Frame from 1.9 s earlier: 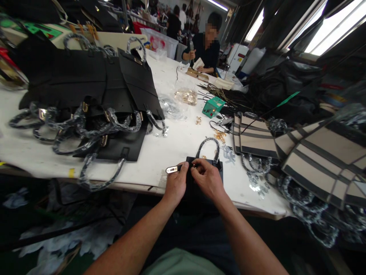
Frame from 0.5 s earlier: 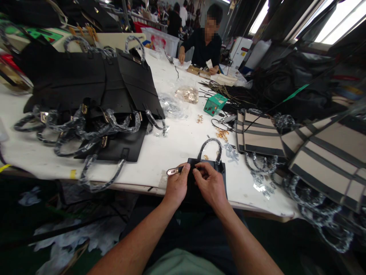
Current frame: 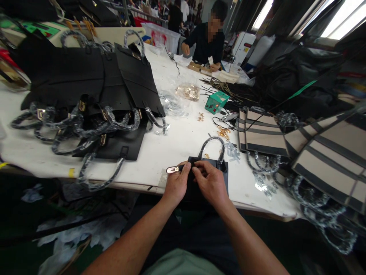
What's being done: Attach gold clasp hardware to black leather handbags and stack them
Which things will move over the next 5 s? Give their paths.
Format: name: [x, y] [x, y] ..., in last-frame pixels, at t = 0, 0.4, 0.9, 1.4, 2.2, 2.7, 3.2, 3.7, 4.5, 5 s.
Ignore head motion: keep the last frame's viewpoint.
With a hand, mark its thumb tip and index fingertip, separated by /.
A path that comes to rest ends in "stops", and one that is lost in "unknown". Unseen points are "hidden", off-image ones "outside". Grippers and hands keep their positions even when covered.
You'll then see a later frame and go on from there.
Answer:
black leather handbag panel with handle: [203, 183] [202, 181] [202, 181] [208, 186] [199, 183] [199, 179] [202, 182] [207, 185] [196, 186] [194, 187]
small gold strap clip: [207, 156] [207, 156] [207, 156] [207, 156] [213, 155] [222, 157] [215, 158] [221, 159] [214, 163] [211, 163]
left hand: [190, 163]/[195, 163] [190, 163]/[195, 162] [190, 162]/[193, 159] [199, 165]/[195, 161] [189, 165]/[181, 162] [192, 158]/[185, 159] [195, 169]/[203, 159] [214, 174]/[208, 162] [207, 171]/[200, 163] [204, 172]/[198, 164]
right hand: [196, 169]/[193, 166] [195, 166]/[193, 163] [197, 165]/[197, 165] [204, 169]/[202, 170] [215, 158]/[213, 157] [223, 160]/[221, 156] [217, 161]/[216, 157] [231, 165]/[228, 162] [214, 166]/[212, 164] [216, 164]/[211, 165]

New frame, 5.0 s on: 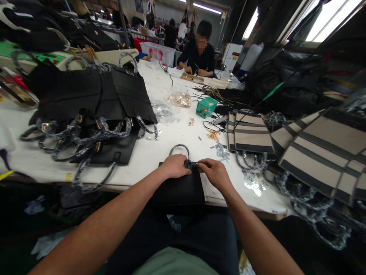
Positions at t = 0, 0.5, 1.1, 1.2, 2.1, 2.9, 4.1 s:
black leather handbag panel with handle: [181, 187] [181, 188] [180, 187] [180, 188] [181, 187] [181, 186] [188, 182]
small gold strap clip: [198, 164] [195, 165] [196, 167] [196, 167] [196, 166] [192, 165] [205, 165]
left hand: [191, 173]/[187, 166] [190, 173]/[187, 164] [190, 173]/[186, 165] [190, 173]/[186, 165] [189, 172]/[187, 164] [188, 171]/[188, 164] [180, 164]/[175, 156]
right hand: [201, 164]/[198, 165] [196, 164]/[196, 165] [197, 168]/[195, 166] [197, 169]/[195, 167] [196, 170]/[195, 168] [194, 168]/[195, 162] [208, 164]/[208, 162]

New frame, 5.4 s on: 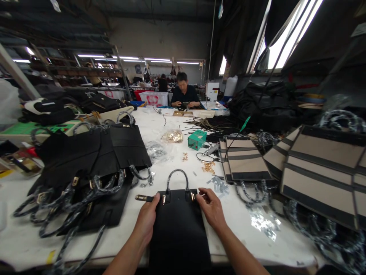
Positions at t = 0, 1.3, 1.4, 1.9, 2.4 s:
right hand: [198, 195]/[199, 191] [201, 188]/[200, 192] [199, 182]/[199, 184] [183, 162]/[182, 158] [182, 160]/[183, 159]

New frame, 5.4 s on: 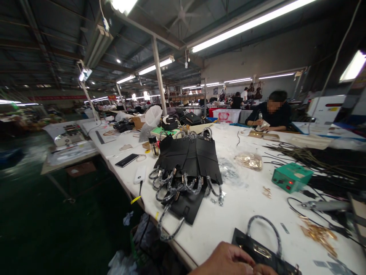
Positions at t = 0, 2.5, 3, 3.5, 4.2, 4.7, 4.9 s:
black leather handbag panel with handle: [263, 258] [263, 258] [263, 258] [263, 258] outside outside outside
gold clasp lock: hidden hidden [252, 261] [256, 264] [291, 267] [292, 268] [294, 270]
left hand: outside/[255, 267] outside/[250, 269] [255, 268]/[253, 260] [258, 271]/[256, 259] [254, 247]/[240, 219] [258, 231]/[256, 234] [261, 235]/[264, 241]

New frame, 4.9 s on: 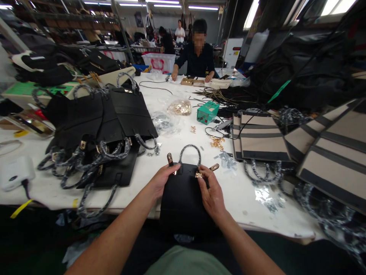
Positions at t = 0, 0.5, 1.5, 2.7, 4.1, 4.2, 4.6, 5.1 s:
gold clasp lock: [198, 175] [193, 171] [187, 172] [187, 172] stops
left hand: [180, 166]/[184, 168] [172, 168]/[182, 171] [171, 167]/[181, 172] [172, 166]/[182, 172] [173, 169]/[179, 175] stops
right hand: [201, 178]/[199, 172] [196, 174]/[191, 170] [188, 173]/[184, 169] [191, 174]/[185, 173] [188, 180]/[188, 176] [188, 180]/[188, 176] [187, 178]/[187, 177] [187, 176]/[187, 178]

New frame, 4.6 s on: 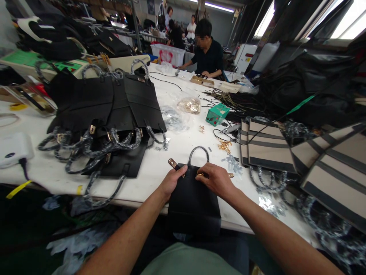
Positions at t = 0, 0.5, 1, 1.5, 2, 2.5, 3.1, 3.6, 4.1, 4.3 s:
black leather handbag panel with handle: [194, 199] [193, 198] [193, 198] [193, 199] [194, 200] [194, 198] [187, 182] [189, 178] [188, 224] [193, 222]
small gold strap clip: [184, 173] [184, 174] [184, 173] [185, 172] [185, 172] [185, 172] [182, 174] [182, 178] [178, 195] [175, 192]
gold clasp lock: [200, 175] [199, 174] [198, 175] [199, 174] [198, 176] [199, 174] hidden hidden [195, 193] [196, 191]
left hand: [186, 167]/[191, 173] [185, 167]/[190, 173] [186, 167]/[192, 172] [186, 165]/[193, 171] [187, 165]/[193, 171] [187, 165]/[193, 170] [184, 165]/[188, 172] [184, 168]/[185, 175] [179, 191]/[186, 191] [178, 188]/[187, 187]
right hand: [198, 177]/[198, 176] [199, 175]/[198, 177] [198, 176]/[196, 175] [203, 178]/[198, 176] [199, 178]/[197, 178] [198, 176]/[196, 176] [195, 176]/[192, 182] unknown

